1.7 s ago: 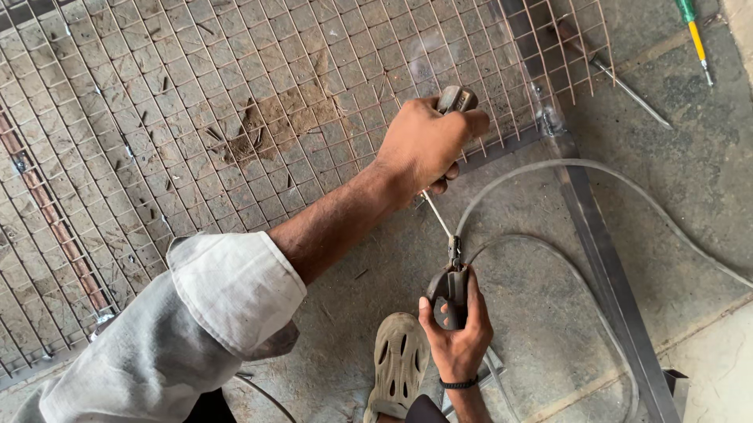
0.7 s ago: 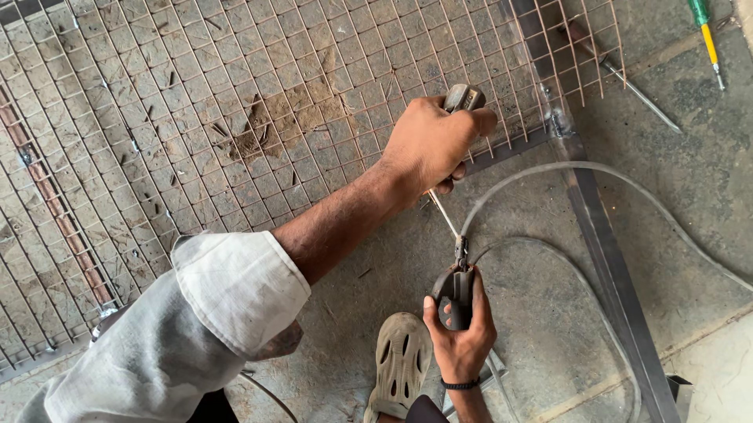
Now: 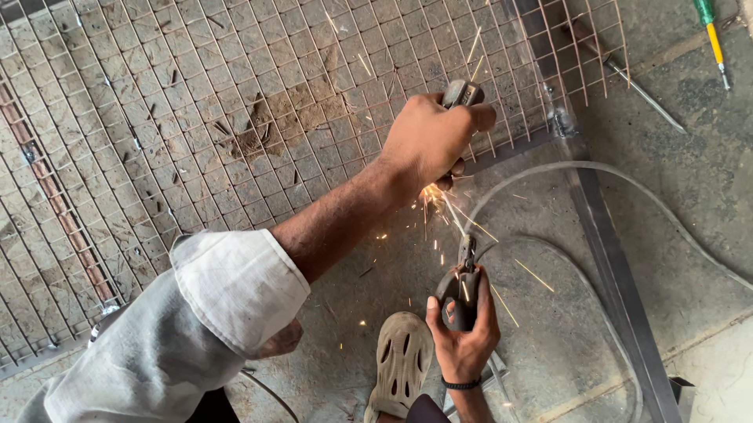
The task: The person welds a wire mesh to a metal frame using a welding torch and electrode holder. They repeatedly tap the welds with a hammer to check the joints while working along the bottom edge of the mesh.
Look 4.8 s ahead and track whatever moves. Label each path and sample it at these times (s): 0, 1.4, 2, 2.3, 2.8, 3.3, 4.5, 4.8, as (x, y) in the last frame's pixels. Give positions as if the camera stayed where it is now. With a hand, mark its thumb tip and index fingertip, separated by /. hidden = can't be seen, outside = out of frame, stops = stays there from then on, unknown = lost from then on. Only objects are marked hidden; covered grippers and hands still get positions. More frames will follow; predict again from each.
wooden-handled metal hammer: (459, 100) (471, 81) (472, 82) (475, 81) (475, 79) (481, 77) (378, 257) (342, 265)
black electrode holder with welding rod: (462, 291) (477, 284) (485, 286) (486, 287) (487, 288) (486, 296) (485, 331) (480, 327)
left hand: (487, 115)/(473, 135) (492, 102)/(480, 119) (496, 102)/(480, 120) (498, 101)/(483, 118) (498, 100)/(482, 118) (502, 98)/(489, 115) (372, 277)/(373, 257) (307, 289)/(324, 254)
right hand: (430, 294)/(481, 263) (447, 287)/(496, 258) (452, 291)/(503, 265) (453, 291)/(505, 265) (453, 292)/(504, 266) (453, 299)/(508, 275) (450, 336)/(503, 315) (445, 333)/(497, 311)

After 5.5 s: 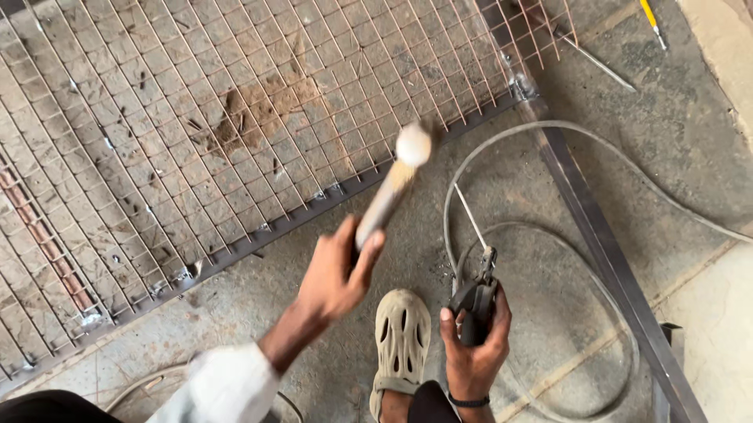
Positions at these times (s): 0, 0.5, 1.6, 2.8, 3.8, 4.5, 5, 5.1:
wooden-handled metal hammer: (389, 192) (393, 169) (374, 258) (344, 280) (262, 229) (477, 18) (481, 9) (478, 8)
black electrode holder with welding rod: (478, 303) (475, 299) (479, 296) (547, 265) (567, 136) (664, 143) (482, 235) (484, 238)
left hand: (375, 242)/(360, 248) (377, 216)/(361, 224) (365, 295)/(353, 301) (400, 274)/(387, 244) (272, 204)/(242, 184) (472, 30)/(466, 3) (479, 28)/outside (477, 24)/outside
right hand: (446, 311)/(496, 288) (443, 309)/(491, 285) (450, 305)/(492, 282) (513, 272)/(571, 247) (536, 150)/(589, 124) (633, 177)/(675, 124) (461, 251)/(504, 207) (459, 251)/(502, 214)

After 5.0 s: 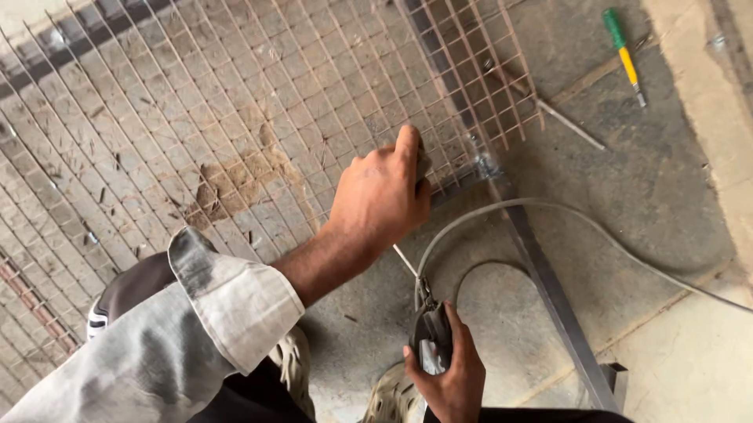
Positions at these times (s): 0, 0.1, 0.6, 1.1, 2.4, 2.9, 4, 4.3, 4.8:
wooden-handled metal hammer: (421, 165) (418, 166) (377, 177) (380, 199) (374, 195) (363, 189) (388, 176) (388, 170) (397, 156)
black electrode holder with welding rod: (432, 331) (434, 332) (448, 325) (429, 329) (436, 312) (430, 308) (445, 299) (441, 294) (456, 291)
left hand: (420, 181)/(406, 154) (418, 179)/(402, 156) (368, 191)/(361, 175) (374, 207)/(367, 191) (378, 204)/(369, 183) (371, 200)/(362, 176) (398, 189)/(390, 163) (395, 185)/(385, 155) (400, 168)/(390, 139)
right hand: (411, 345)/(454, 303) (410, 345)/(453, 307) (420, 332)/(463, 306) (407, 340)/(446, 309) (410, 325)/(445, 288) (411, 320)/(441, 287) (427, 310)/(453, 280) (425, 308)/(452, 276) (437, 304)/(460, 272)

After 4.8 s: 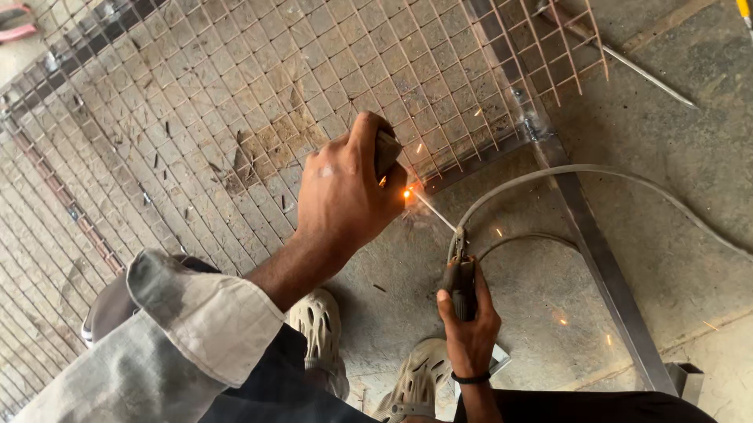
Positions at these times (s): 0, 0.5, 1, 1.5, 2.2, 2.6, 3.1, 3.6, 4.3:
wooden-handled metal hammer: (386, 154) (424, 123) (458, 94) (421, 150) (490, 115) (522, 111) (515, 102) (528, 107) (535, 126)
black electrode holder with welding rod: (461, 281) (485, 271) (533, 259) (520, 297) (567, 308) (534, 280) (535, 260) (562, 255) (598, 311)
left hand: (389, 166)/(379, 138) (429, 129)/(418, 102) (454, 117)/(441, 83) (432, 163)/(425, 132) (497, 123)/(483, 96) (524, 122)/(509, 93) (517, 118)/(501, 88) (525, 117)/(513, 91) (533, 137)/(521, 109)
right hand: (439, 293)/(470, 262) (458, 281)/(492, 246) (496, 279)/(532, 244) (489, 299)/(528, 265) (534, 301)/(572, 279) (493, 283)/(544, 259) (499, 263)/(542, 242) (519, 263)/(564, 241) (641, 297)/(606, 262)

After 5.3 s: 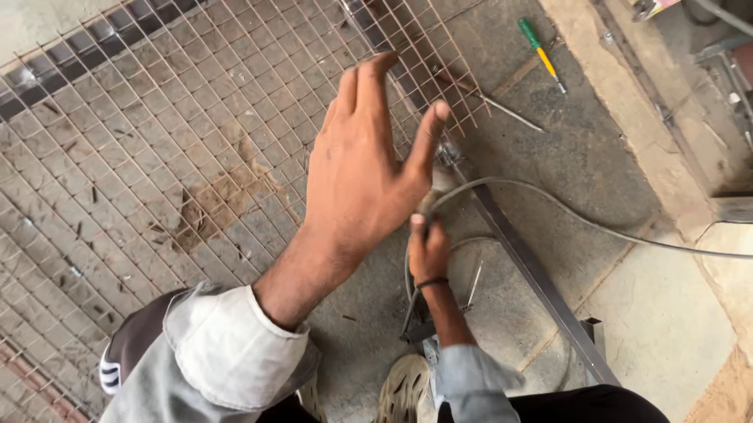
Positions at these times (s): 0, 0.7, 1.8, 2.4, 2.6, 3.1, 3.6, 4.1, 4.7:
wooden-handled metal hammer: (428, 209) (456, 182) (448, 187) (472, 176) (488, 158) (470, 123) (478, 76) (478, 33) outside
left hand: (442, 118)/(390, 65) (427, 112)/(375, 60) (434, 121)/(385, 73) (437, 128)/(394, 83) (428, 117)/(387, 77) (358, 33)/(324, 13) (317, 27)/(280, 3) (264, 13)/outside outside
right hand: (420, 205)/(418, 211) (444, 187)/(439, 202) (428, 171)/(440, 176) (472, 165)/(468, 193) (473, 152)/(464, 171) (447, 128)/(444, 143) (462, 92)/(449, 113) (465, 44)/(454, 69) outside/(390, 6)

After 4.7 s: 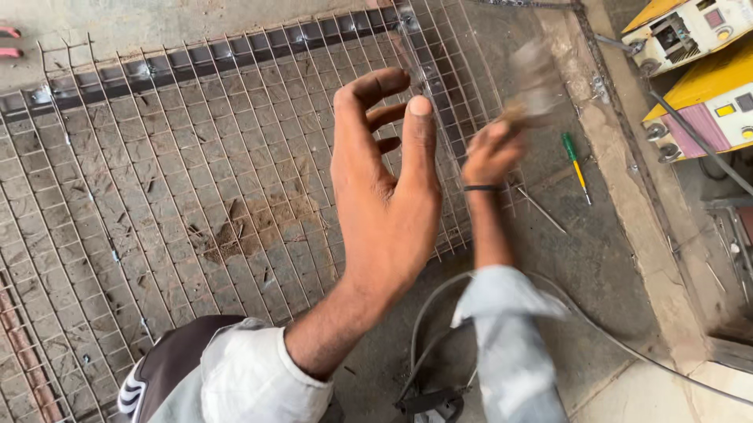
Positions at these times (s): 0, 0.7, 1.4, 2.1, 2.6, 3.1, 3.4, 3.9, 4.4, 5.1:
wooden-handled metal hammer: (514, 115) (456, 105) (519, 95) (695, 186) (512, 183) (560, 234) (456, 267) (490, 311) (501, 253) (471, 229)
black electrode holder with welding rod: (433, 402) (433, 402) (433, 402) (433, 402) (433, 402) (433, 402) (433, 402) (433, 402) (433, 402) (459, 407)
left hand: (417, 100)/(397, 81) (378, 60)/(376, 40) (406, 83)/(395, 64) (428, 107)/(419, 92) (442, 113)/(432, 96) (465, 125)/(450, 104) (477, 123)/(461, 103) (509, 245)/(439, 215) (513, 282)/(501, 271) (475, 240)/(464, 228)
right hand: (486, 102)/(488, 111) (441, 89)/(442, 130) (497, 111)/(494, 134) (610, 201)/(590, 190) (485, 230)/(505, 219) (560, 261)/(533, 273) (457, 268)/(445, 272) (480, 333)/(475, 333) (548, 357)/(553, 370) (472, 390)/(458, 389)

